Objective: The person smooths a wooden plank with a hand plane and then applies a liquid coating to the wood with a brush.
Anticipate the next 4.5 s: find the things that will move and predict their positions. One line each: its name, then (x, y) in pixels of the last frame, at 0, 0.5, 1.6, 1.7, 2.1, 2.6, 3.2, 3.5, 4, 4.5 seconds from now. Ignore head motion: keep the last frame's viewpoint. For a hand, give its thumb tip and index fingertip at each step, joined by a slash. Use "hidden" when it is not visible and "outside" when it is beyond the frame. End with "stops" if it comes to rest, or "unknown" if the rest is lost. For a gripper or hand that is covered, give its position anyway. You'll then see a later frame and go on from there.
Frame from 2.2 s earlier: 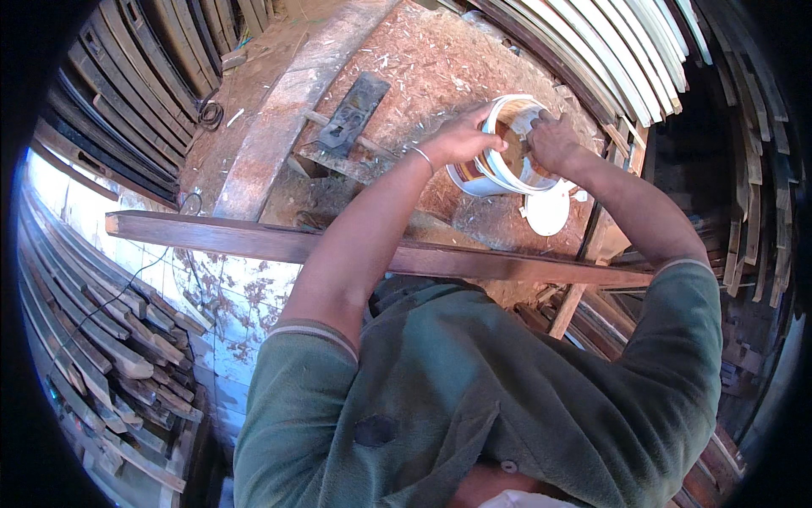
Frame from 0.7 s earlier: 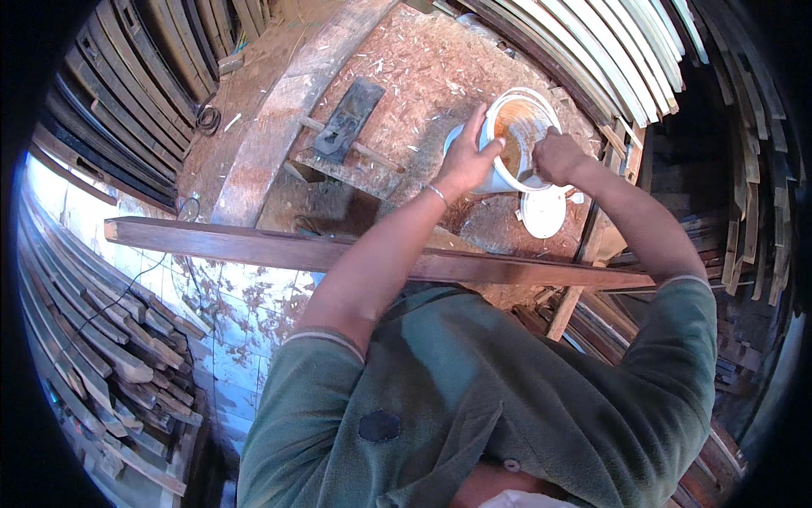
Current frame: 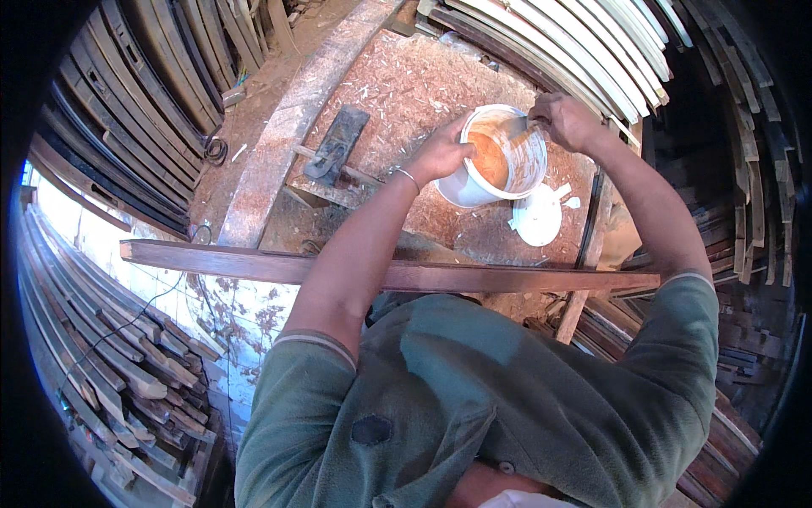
white plastic bucket: (492, 157) (492, 156) (486, 156) (485, 155) (484, 155) (480, 154) (486, 152) (478, 155) (468, 157) (479, 186)
round white bucket lid: (537, 216) (537, 216) (537, 216) (537, 216) (537, 216) (537, 216) (529, 208) (523, 198) (520, 133) (500, 148)
putty knife with wooden handle: (523, 124) (543, 113) (555, 209) (562, 198) (540, 196) (529, 190) (560, 193) (554, 188) (556, 171) (559, 141)
left hand: (477, 156)/(475, 115) (467, 154)/(461, 117) (462, 146)/(455, 118) (465, 148)/(459, 120) (461, 146)/(454, 119) (457, 147)/(454, 120) (457, 147)/(450, 123) (463, 150)/(454, 122) (459, 145)/(454, 126) (469, 152)/(457, 129)
right hand: (544, 126)/(536, 119) (560, 115)/(547, 106) (557, 205)/(553, 207) (555, 206)/(558, 197) (538, 212)/(540, 196) (541, 203)/(536, 189) (554, 204)/(557, 202) (550, 201)/(551, 198) (553, 153)/(550, 150) (532, 151)/(535, 145)

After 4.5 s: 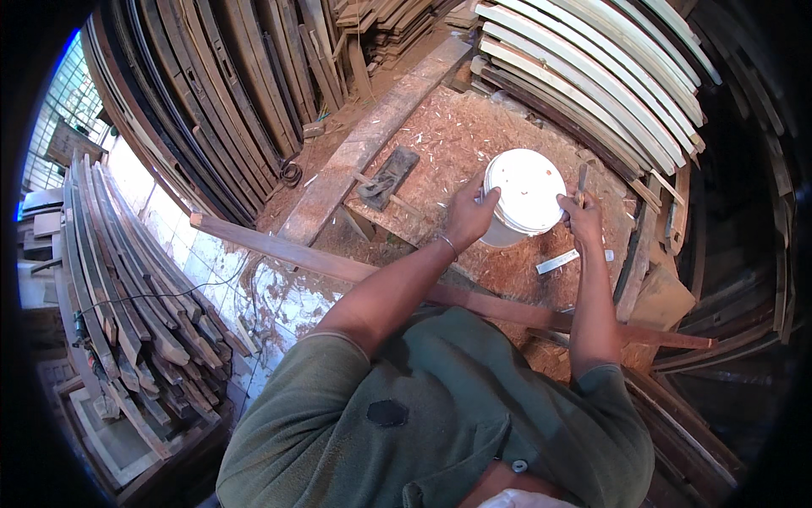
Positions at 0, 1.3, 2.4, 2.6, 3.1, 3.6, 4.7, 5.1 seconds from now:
putty knife with wooden handle: (582, 185) (519, 173) (531, 188) stops
long reddish-brown wooden plank: (457, 297) (457, 297) (457, 297) (457, 297) (457, 297) (474, 302) (529, 280) (520, 279)
left hand: (496, 192)/(489, 173) (452, 226)/(455, 229) (306, 298)/(312, 299) (291, 296)/(298, 294) (316, 297)/(318, 283) (364, 286)/(378, 242) (407, 271)/(410, 241) (411, 268)/(415, 238)
right hand: (559, 196)/(563, 192) (531, 174)/(543, 158) (429, 341)/(437, 332) (424, 340)/(429, 334) (431, 339)/(432, 335) (402, 417)/(403, 418) (562, 298)/(553, 290) (560, 298)/(552, 293)

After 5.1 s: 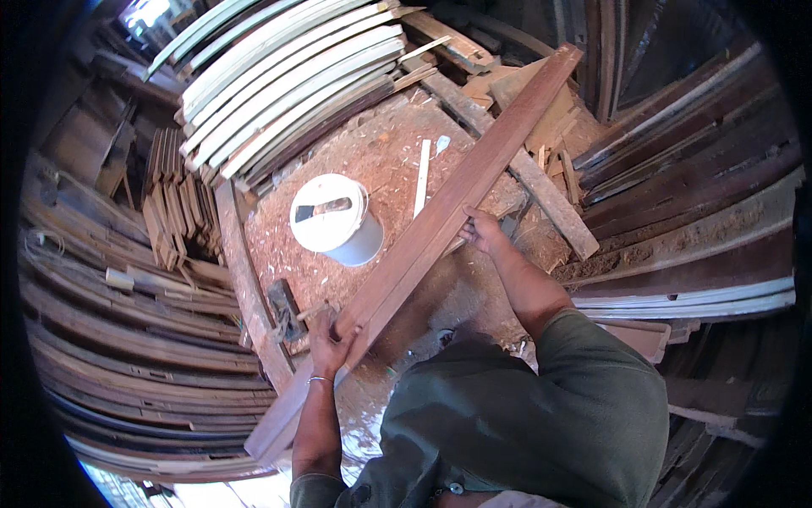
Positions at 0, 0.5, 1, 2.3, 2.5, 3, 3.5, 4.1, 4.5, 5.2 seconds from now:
long reddish-brown wooden plank: (425, 239) (392, 283) (379, 295) (414, 291) (424, 279) (457, 232) (469, 212) (465, 192) (450, 190) (459, 199)
left hand: (359, 333)/(337, 316) (370, 395)/(371, 392) (376, 432)/(376, 428) (362, 381)/(369, 380) (349, 356)/(353, 352) (404, 326)/(381, 301) (413, 320)/(389, 288) (388, 332)/(372, 281) (366, 313)/(363, 283) (392, 319)/(376, 283)
right hand: (466, 205)/(461, 209) (474, 192)/(470, 197) (478, 180)/(473, 181) (402, 334)/(406, 336) (416, 314)/(423, 316) (475, 237)/(476, 247) (490, 208)/(484, 221) (473, 195)/(472, 213) (451, 178)/(459, 196) (474, 191)/(481, 209)

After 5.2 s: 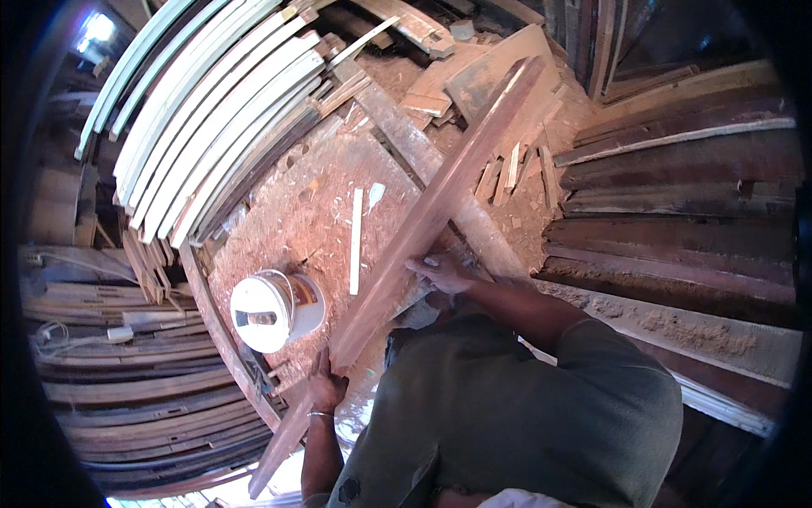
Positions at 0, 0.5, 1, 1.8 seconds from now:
long reddish-brown wooden plank: (400, 254) (389, 308) (374, 337) (315, 404)
left hand: (343, 377)/(325, 347) (364, 373)/(341, 350) (381, 373)/(362, 363) (411, 445)/(414, 444)
right hand: (408, 264)/(420, 276) (430, 265)/(430, 267) (432, 255)/(436, 258) (329, 384)/(335, 378)

